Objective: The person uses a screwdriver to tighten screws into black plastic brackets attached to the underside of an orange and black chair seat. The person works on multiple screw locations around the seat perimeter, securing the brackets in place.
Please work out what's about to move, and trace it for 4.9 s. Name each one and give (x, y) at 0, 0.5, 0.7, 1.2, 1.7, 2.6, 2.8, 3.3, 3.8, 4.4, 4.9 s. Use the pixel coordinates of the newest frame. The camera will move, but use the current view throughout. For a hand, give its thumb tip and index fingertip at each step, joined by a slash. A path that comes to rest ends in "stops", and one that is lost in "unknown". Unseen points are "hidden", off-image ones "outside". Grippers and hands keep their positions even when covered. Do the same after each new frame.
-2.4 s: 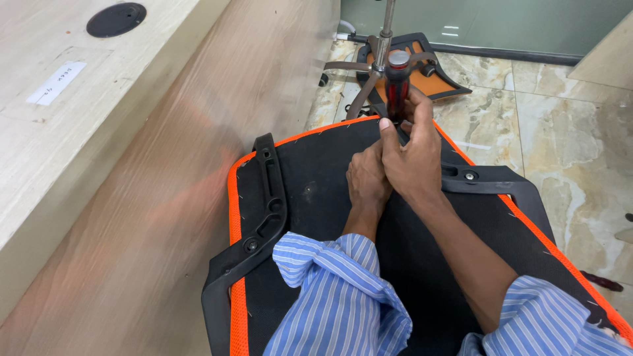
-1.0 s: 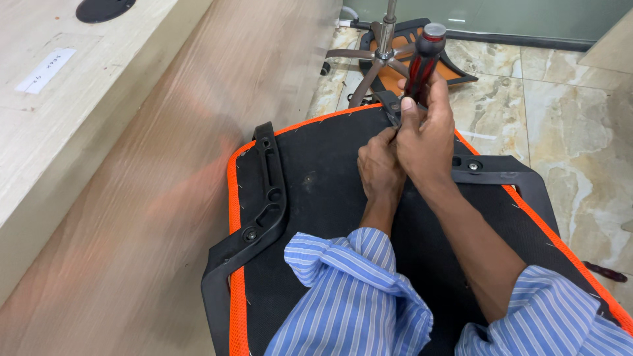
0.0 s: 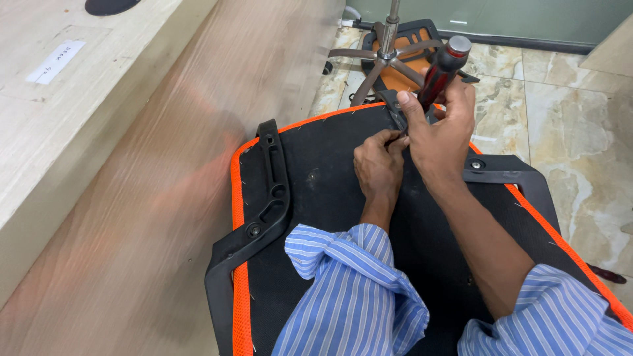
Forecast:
red and black screwdriver: (434, 87) (418, 80) (432, 79) (421, 75) (435, 76) (449, 104) (436, 106) (305, 84) outside outside outside
left hand: (405, 137)/(401, 133) (399, 135)/(399, 123) (403, 135)/(403, 127) (404, 133)/(403, 123) (402, 137)/(398, 130) (384, 144)/(386, 132) (377, 145)/(372, 135) (220, 132)/(182, 113) outside outside outside
right hand: (400, 97)/(426, 75) (401, 100)/(424, 59) (405, 95)/(430, 62) (409, 96)/(429, 56) (408, 97)/(437, 67) (425, 104)/(456, 90) (402, 111)/(443, 87) (258, 106)/(329, 27) outside/(8, 97) outside outside

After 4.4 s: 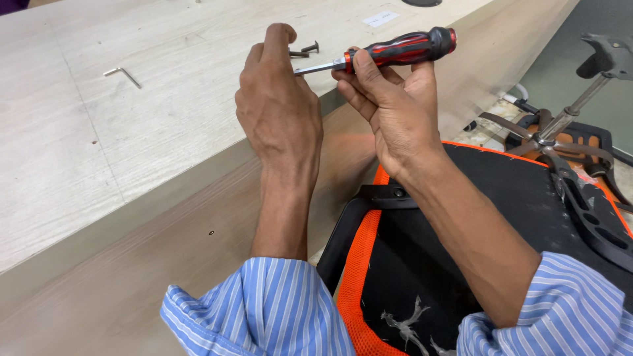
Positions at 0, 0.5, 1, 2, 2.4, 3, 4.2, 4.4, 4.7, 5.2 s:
red and black screwdriver: (381, 55) (366, 67) (405, 83) (608, 183) outside outside outside outside outside outside
dark flat-head bolt: (307, 69) (271, 70) (271, 70) hidden hidden hidden hidden hidden hidden hidden
left hand: (284, 65)/(286, 39) (284, 77)/(237, 10) (273, 93)/(263, 52) (555, 192)/(563, 180) (594, 223)/(603, 210) (631, 260)/(618, 228) (614, 252)/(629, 236) (616, 251)/(629, 234) (624, 245)/(618, 232) (627, 225)/outside
right hand: (360, 56)/(381, 45) (358, 65)/(371, 59) (411, 78)/(417, 75) (595, 175)/(623, 178) outside outside outside outside outside outside

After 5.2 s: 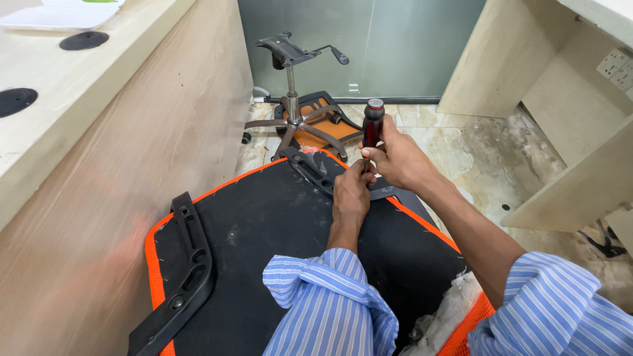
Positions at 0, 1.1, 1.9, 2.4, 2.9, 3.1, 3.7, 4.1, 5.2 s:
red and black screwdriver: (372, 134) (376, 142) (371, 141) (366, 139) (369, 145) (365, 144) (363, 146) (366, 139) (376, 141)
left hand: (363, 173)/(372, 172) (365, 176)/(375, 175) (365, 176)/(371, 174) (360, 184)/(369, 176) (370, 178)/(369, 182) (368, 175)/(366, 181) (360, 188)/(367, 192) (361, 181)/(368, 187) (371, 181)/(369, 188)
right hand: (365, 149)/(374, 130) (319, 78)/(339, 52) (371, 61)/(370, 85) (353, 75)/(369, 118) (365, 73)/(376, 111) (368, 80)/(360, 108) (359, 89)/(354, 120) (367, 83)/(360, 112) (384, 87)/(381, 109)

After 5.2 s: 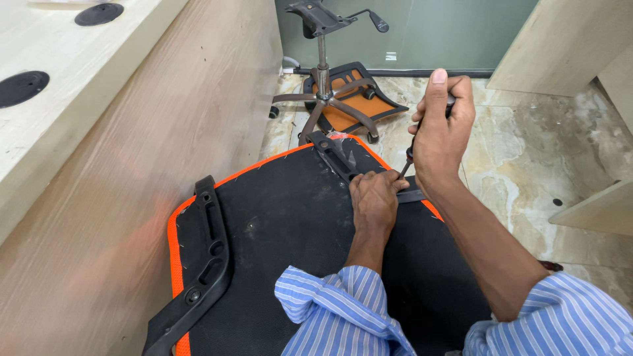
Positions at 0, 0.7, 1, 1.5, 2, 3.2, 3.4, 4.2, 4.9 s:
red and black screwdriver: (420, 138) (398, 136) (427, 142) (449, 169) (382, 160) (287, 193) (280, 192) (214, 233) (166, 234)
left hand: (405, 178)/(401, 185) (404, 177)/(395, 185) (408, 181)/(397, 180) (393, 178)/(391, 176) (336, 192)/(334, 189) (220, 273)/(213, 253) (235, 296)/(204, 246) (196, 306)/(183, 276) (190, 286)/(187, 273)
right hand: (440, 73)/(432, 99) (408, 76)/(400, 108) (456, 81)/(442, 109) (405, 148)/(410, 162) (349, 157)/(364, 146) (271, 201)/(283, 181) (264, 199)/(276, 180) (199, 254)/(213, 216) (146, 264)/(176, 217)

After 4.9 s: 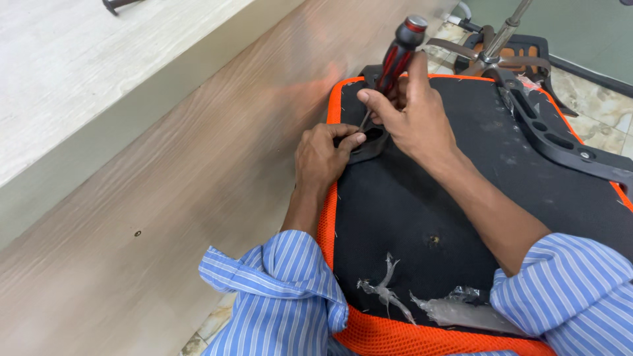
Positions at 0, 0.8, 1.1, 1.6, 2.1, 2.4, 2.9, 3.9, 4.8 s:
red and black screwdriver: (389, 75) (374, 68) (371, 69) (372, 67) (370, 67) (370, 71) (368, 66) (377, 61) (379, 65)
right hand: (365, 91)/(398, 67) (356, 81)/(370, 76) (359, 87)/(357, 81) (342, 74)/(366, 72) (351, 88)/(366, 80) (354, 97)/(360, 82) (341, 87)/(378, 53) (357, 79)/outside (358, 68)/outside

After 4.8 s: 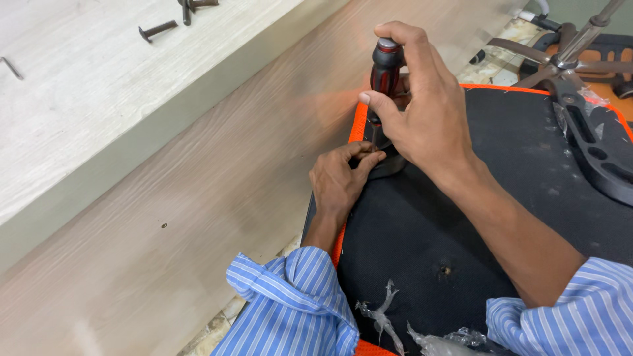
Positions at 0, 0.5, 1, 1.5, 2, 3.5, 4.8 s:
red and black screwdriver: (381, 93) (389, 89) (388, 92) (397, 87) (388, 90) (393, 90) (387, 93)
left hand: (383, 156)/(374, 148) (387, 155)/(374, 152) (385, 141)/(386, 137) (387, 149)/(390, 143) (384, 153)/(386, 139) (379, 157)/(375, 149) (377, 149)/(369, 143)
right hand: (362, 94)/(383, 27) (370, 95)/(400, 34) (360, 99)/(395, 40) (371, 106)/(419, 20) (365, 115)/(413, 25) (363, 113)/(417, 18) (359, 114)/(401, 32)

